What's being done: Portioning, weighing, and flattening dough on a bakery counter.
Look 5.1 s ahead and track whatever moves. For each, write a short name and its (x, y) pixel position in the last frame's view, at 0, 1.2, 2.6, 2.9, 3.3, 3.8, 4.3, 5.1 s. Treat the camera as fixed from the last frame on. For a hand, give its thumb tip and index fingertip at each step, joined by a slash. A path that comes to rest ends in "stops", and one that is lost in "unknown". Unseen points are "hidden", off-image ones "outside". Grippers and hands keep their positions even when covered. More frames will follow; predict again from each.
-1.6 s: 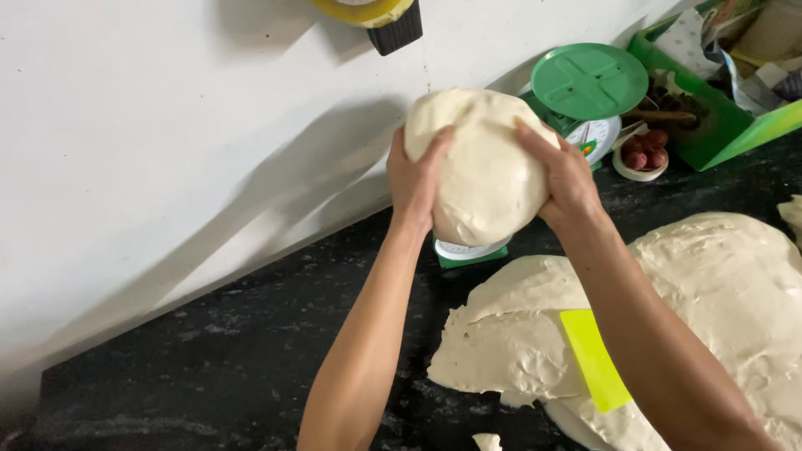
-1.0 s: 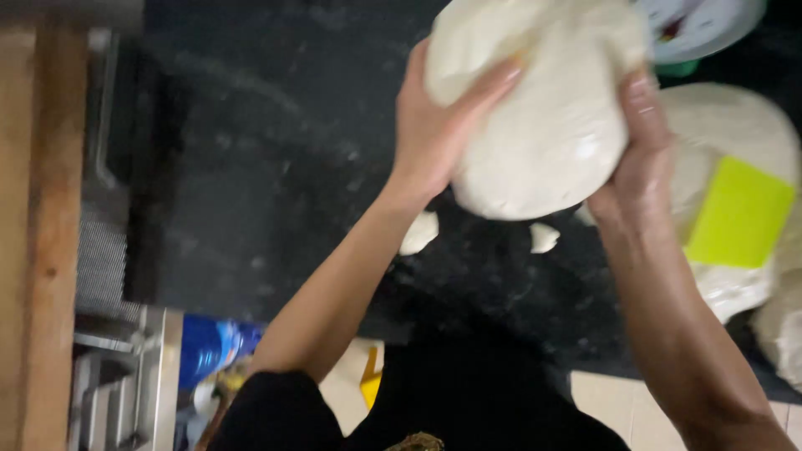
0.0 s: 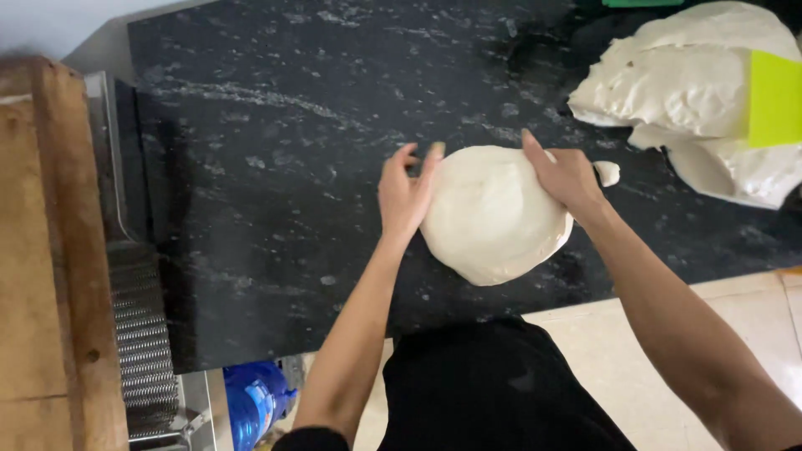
smooth round dough portion: (494, 214) (221, 97) (251, 129) (241, 119) (228, 111) (229, 102) (229, 86) (229, 95)
left hand: (442, 162)/(423, 162) (148, 71)/(170, 87) (232, 48)/(242, 33) (252, 39)/(245, 12) (277, 73)/(254, 28) (246, 116)/(210, 82) (214, 130)/(179, 110) (195, 108)/(164, 114)
right hand: (521, 149)/(527, 171) (228, 17)/(257, 52) (259, 65)/(242, 32) (263, 79)/(243, 43) (263, 91)/(239, 50) (250, 130)/(229, 88) (158, 114)/(146, 87) (152, 76)/(146, 57)

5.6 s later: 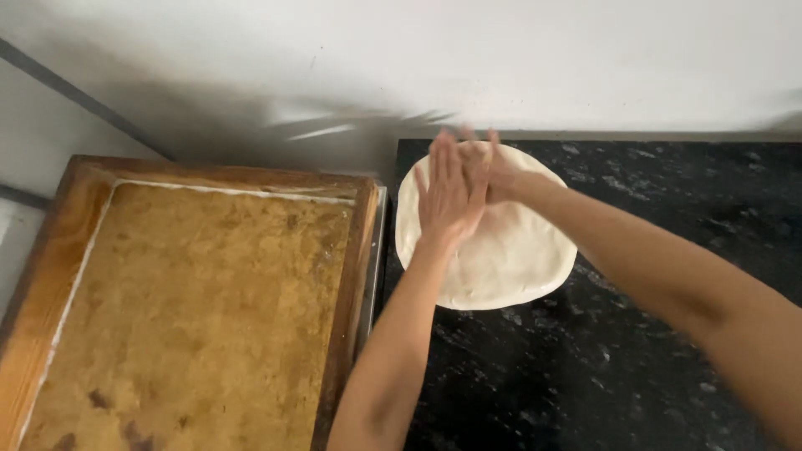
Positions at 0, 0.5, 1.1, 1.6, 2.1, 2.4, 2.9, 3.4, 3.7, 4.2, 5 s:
smooth round dough portion: (485, 225) (469, 214) (465, 239) (473, 225) (487, 236) (487, 232) (475, 239) (468, 224) (456, 208) (442, 196) (442, 196)
left hand: (489, 170)/(454, 143) (510, 160)/(481, 126) (543, 239)/(497, 186) (516, 260)/(480, 216) (474, 223)/(441, 199) (464, 190)/(436, 163) (454, 165)/(423, 145) (459, 209)/(455, 181) (458, 243)/(457, 210) (444, 251)/(442, 208) outside
right hand: (465, 185)/(442, 154) (494, 188)/(466, 143) (493, 215)/(482, 183) (496, 242)/(496, 200) (482, 246)/(483, 211) (462, 224)/(452, 181) (455, 185)/(438, 158) (479, 202)/(479, 174) (484, 226)/(485, 199) (725, 398)/(761, 365) outside

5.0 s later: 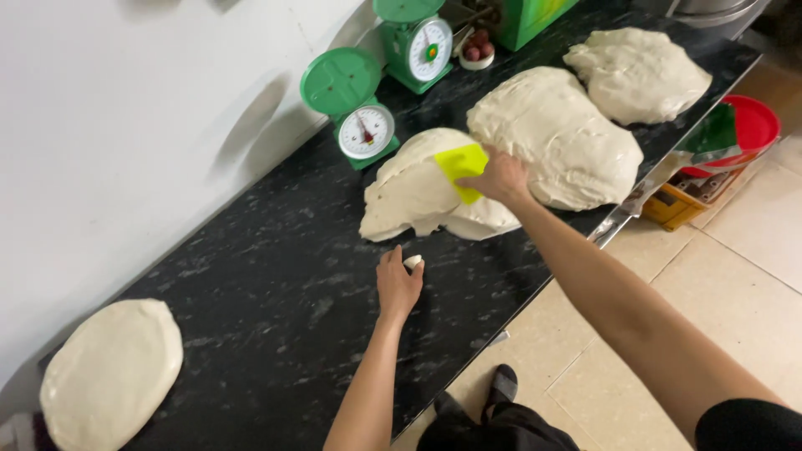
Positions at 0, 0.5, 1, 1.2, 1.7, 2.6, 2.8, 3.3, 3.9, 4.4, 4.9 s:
creased dough portion: (414, 185) (414, 185) (414, 185) (414, 185) (414, 185) (462, 185) (471, 202) (448, 194) (442, 226) (432, 210) (410, 251)
yellow-green dough scraper: (465, 172) (487, 152) (674, 68) (671, 69) (546, 85) (447, 114) (429, 154) (488, 127) (409, 164) (488, 162) (405, 179)
small dough lump: (412, 262) (445, 217) (551, 86) (588, 40) (588, 40) (588, 40) (588, 40) (588, 40) hidden hidden hidden
left hand: (424, 264)/(400, 250) (468, 213)/(458, 207) (580, 11)/(562, 15) (591, 15)/(583, 13) (376, 115)/(361, 118) (440, 137)/(437, 138) (440, 166)/(433, 180) (445, 145)/(446, 136) (414, 175)/(412, 195) (416, 163)/(410, 169) (372, 218)/(373, 219)
right hand: (457, 182)/(487, 146) (475, 154)/(482, 157) (656, 87)/(654, 99) (666, 80)/(664, 94) (543, 87)/(540, 92) (455, 129)/(461, 122) (446, 170)/(447, 171) (490, 129)/(513, 123) (428, 182)/(440, 180) (498, 166)/(519, 170) (425, 203)/(433, 205)

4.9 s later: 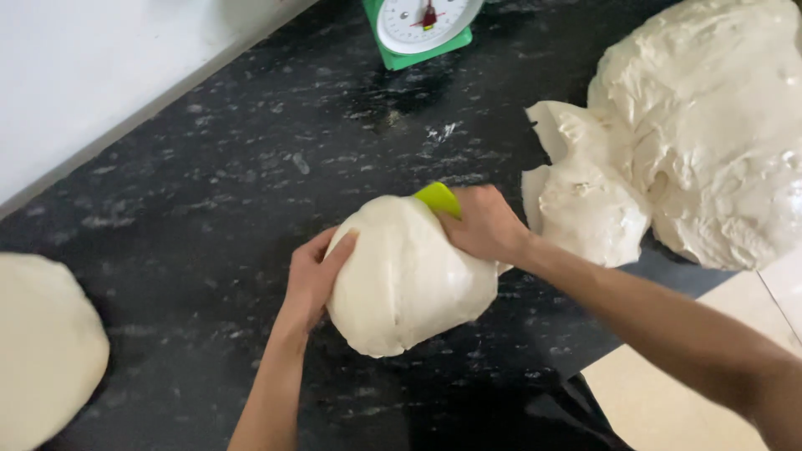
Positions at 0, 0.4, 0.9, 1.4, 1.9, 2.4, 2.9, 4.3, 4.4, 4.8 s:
creased dough portion: (407, 274) (425, 257) (408, 280) (352, 337) (360, 338) (365, 324) (381, 328) (383, 312) (383, 310) (399, 317)
yellow-green dough scraper: (439, 199) (441, 165) (530, 241) (425, 235) (356, 249) (486, 227) (422, 244) (404, 187) (436, 171) (387, 210)
thin dough strip: hidden hidden hidden hidden hidden hidden hidden (385, 209) (396, 194) (398, 179)
left hand: (360, 235)/(357, 225) (386, 222)/(377, 199) (401, 229)/(399, 201) (264, 335)/(249, 326) (312, 364)/(312, 352) (265, 340)/(253, 323) (340, 347)/(353, 328) (349, 281)/(323, 257) (343, 278)/(316, 258) (380, 268)/(378, 254)
right hand: (445, 213)/(452, 214) (431, 162)/(444, 148) (511, 230)/(537, 232) (414, 238)/(433, 232) (358, 281)/(366, 267) (472, 222)/(503, 212) (417, 277)/(416, 263) (394, 188)/(419, 178) (426, 169)/(457, 159) (394, 218)/(409, 202)

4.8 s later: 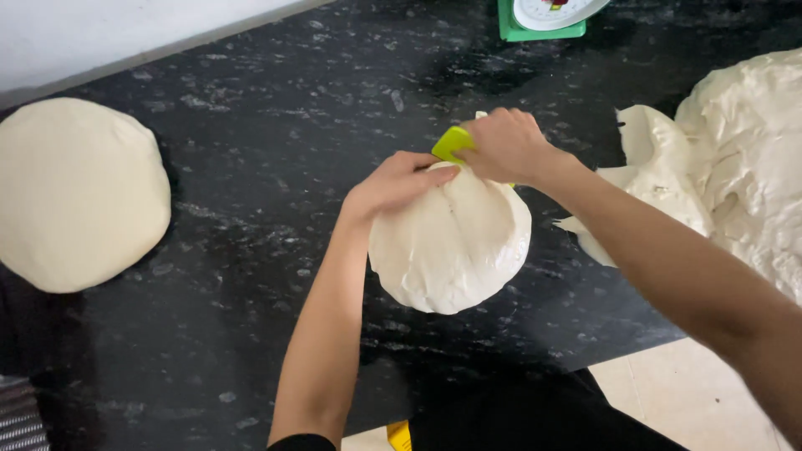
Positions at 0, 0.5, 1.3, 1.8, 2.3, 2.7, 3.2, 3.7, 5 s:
creased dough portion: (450, 238) (436, 241) (410, 238) (454, 167) outside outside outside outside (473, 204)
yellow-green dough scraper: (456, 147) (665, 138) (635, 106) (635, 106) (635, 106) (635, 106) (635, 106) (635, 106) (638, 90)
thin dough strip: (481, 116) (527, 91) stops
left hand: (458, 177)/(448, 175) (342, 243)/(334, 224) (364, 280)/(317, 251) (417, 137)/(384, 125) outside outside outside outside (432, 170)/(411, 162)
right hand: (466, 152)/(483, 144) (659, 120)/(716, 78) (463, 234)/(476, 149) (521, 98)/(505, 54) outside outside outside outside (612, 99)/(663, 56)

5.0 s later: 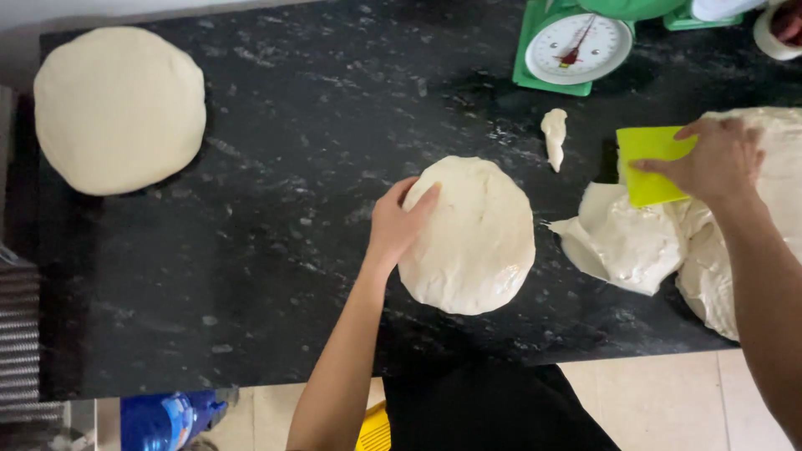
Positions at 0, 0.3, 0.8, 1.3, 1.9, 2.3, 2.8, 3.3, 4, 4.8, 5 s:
creased dough portion: (466, 236) (455, 240) (451, 248) (445, 255) (454, 249) (459, 250) (441, 288) (460, 232) outside outside outside
yellow-green dough scraper: (655, 164) (644, 159) (417, 167) (491, 135) (541, 160) (689, 207) stops
thicker dough strip: hidden hidden hidden (474, 156) (515, 102) stops
left hand: (435, 195)/(420, 184) (425, 193)/(420, 184) (431, 195)/(426, 185) (421, 195)/(398, 186) (475, 202)/(453, 205) (420, 194)/(412, 181) (386, 264)/(373, 232) (437, 216)/(409, 183) outside outside outside
right hand: (632, 167)/(691, 137) (624, 165)/(686, 107) (446, 171)/(460, 161) (499, 134)/(532, 128) (540, 162)/(570, 164) (588, 210)/(613, 165) (470, 253)/(474, 215) (513, 206)/(522, 176) outside outside outside

